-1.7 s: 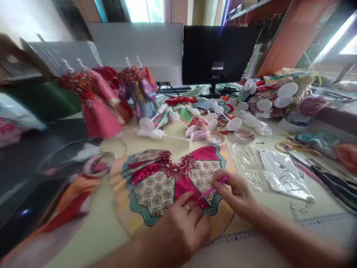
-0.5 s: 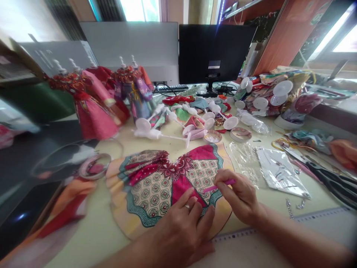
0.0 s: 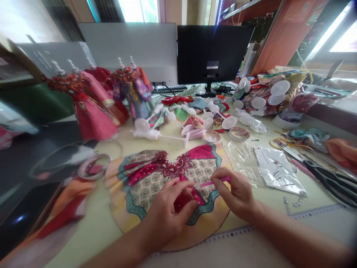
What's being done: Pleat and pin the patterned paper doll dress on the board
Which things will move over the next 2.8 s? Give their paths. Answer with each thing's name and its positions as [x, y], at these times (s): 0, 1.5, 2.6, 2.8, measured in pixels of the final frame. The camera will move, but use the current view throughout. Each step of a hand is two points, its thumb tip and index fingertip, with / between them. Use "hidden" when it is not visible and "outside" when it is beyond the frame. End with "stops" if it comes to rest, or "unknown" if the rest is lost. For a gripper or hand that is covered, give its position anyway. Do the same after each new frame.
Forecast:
pink pen-shaped craft tool: [214, 182] [198, 181] stops
left hand: [195, 202]/[195, 185] [202, 200]/[206, 188] [196, 200]/[200, 196] [193, 200]/[198, 194]
right hand: [215, 180]/[215, 184] [204, 194]/[198, 194] [201, 196]/[201, 199] [202, 196]/[201, 198]

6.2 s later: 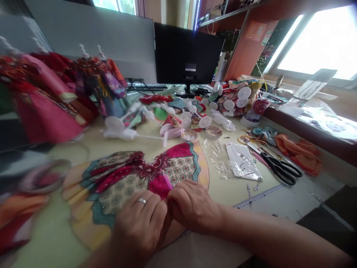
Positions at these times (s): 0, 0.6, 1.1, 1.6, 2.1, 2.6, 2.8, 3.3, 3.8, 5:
pink pen-shaped craft tool: [168, 183] [175, 178] [171, 190] [174, 182] [181, 188] [179, 189] [180, 189] [181, 190] [183, 182] [179, 188]
left hand: [165, 204]/[165, 213] [165, 189]/[164, 181] [165, 189]/[159, 178] [161, 187]/[156, 174] [156, 182]/[152, 170] [155, 182]/[152, 170] [156, 182]/[153, 170] [154, 181]/[153, 170] [167, 203]/[165, 206] [169, 226]/[171, 216]
right hand: [173, 198]/[172, 205] [178, 182]/[174, 183] [174, 198]/[163, 194] [177, 190]/[167, 182] [187, 192]/[174, 188] [185, 191]/[172, 189] [187, 192]/[175, 192] [188, 191]/[176, 191] [184, 177]/[185, 185] [179, 186]/[181, 191]

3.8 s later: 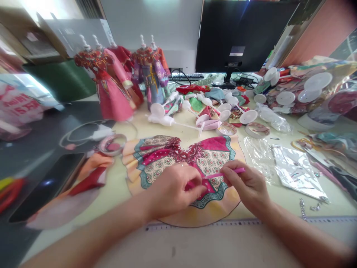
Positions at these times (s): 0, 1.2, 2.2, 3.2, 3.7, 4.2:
pink pen-shaped craft tool: [223, 174] [217, 178] [224, 172] [208, 177] stops
left hand: [206, 188]/[203, 191] [204, 210]/[205, 202] [200, 198]/[207, 189] [201, 190]/[205, 190] [207, 198]/[214, 188] [206, 198]/[212, 186]
right hand: [225, 169]/[224, 177] [217, 176]/[219, 182] [225, 171]/[222, 174] [211, 193]/[204, 184] [211, 191]/[203, 191] [208, 190]/[204, 188]

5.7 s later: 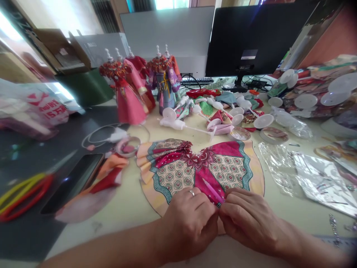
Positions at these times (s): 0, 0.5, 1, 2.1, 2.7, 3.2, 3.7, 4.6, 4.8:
pink pen-shaped craft tool: [216, 195] [219, 197] [220, 198] [222, 198] [229, 184] [222, 188] [222, 196] [231, 192] [234, 199]
left hand: [215, 212]/[212, 218] [214, 212]/[213, 222] [213, 212]/[213, 223] [215, 214]/[209, 225] [208, 189]/[212, 187] [212, 193]/[213, 188] [211, 196]/[212, 186] [201, 182]/[197, 167] [200, 179]/[196, 165]
right hand: [228, 211]/[221, 218] [227, 210]/[224, 218] [229, 211]/[228, 223] [227, 209]/[225, 221] [225, 187]/[225, 191] [222, 196]/[218, 194] [221, 204]/[212, 196] [241, 204]/[228, 192] [247, 210]/[233, 202]

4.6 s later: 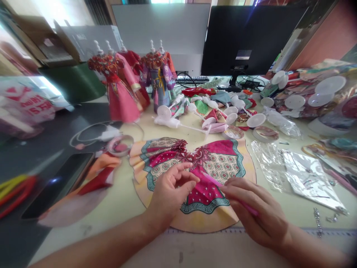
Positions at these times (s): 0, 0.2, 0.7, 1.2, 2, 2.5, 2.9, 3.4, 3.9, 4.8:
pink pen-shaped craft tool: [224, 190] [227, 197] [223, 198] [224, 198] [224, 192] [222, 195] stops
left hand: [195, 181]/[192, 166] [194, 177]/[190, 164] [195, 179]/[191, 166] [196, 179]/[192, 166] [193, 176]/[191, 166] [194, 180]/[194, 170] [197, 180]/[195, 171] [197, 181]/[196, 171] [196, 180]/[196, 172] [188, 189]/[202, 189]
right hand: [234, 201]/[221, 190] [239, 207]/[226, 200] [235, 208]/[222, 201] [236, 207]/[222, 199] [237, 200]/[226, 195] [233, 202]/[222, 197] [233, 203]/[223, 198] [233, 202]/[222, 197] [233, 203]/[222, 196] [225, 198]/[218, 198]

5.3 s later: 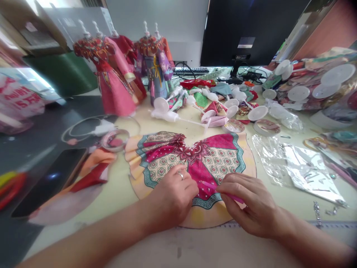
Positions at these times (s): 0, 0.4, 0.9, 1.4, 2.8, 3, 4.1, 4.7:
left hand: [190, 193]/[199, 202] [193, 193]/[201, 202] [192, 190]/[199, 196] [192, 190]/[199, 196] [192, 190]/[199, 195] [192, 187]/[198, 192] [195, 192]/[200, 198] [193, 193]/[198, 197]

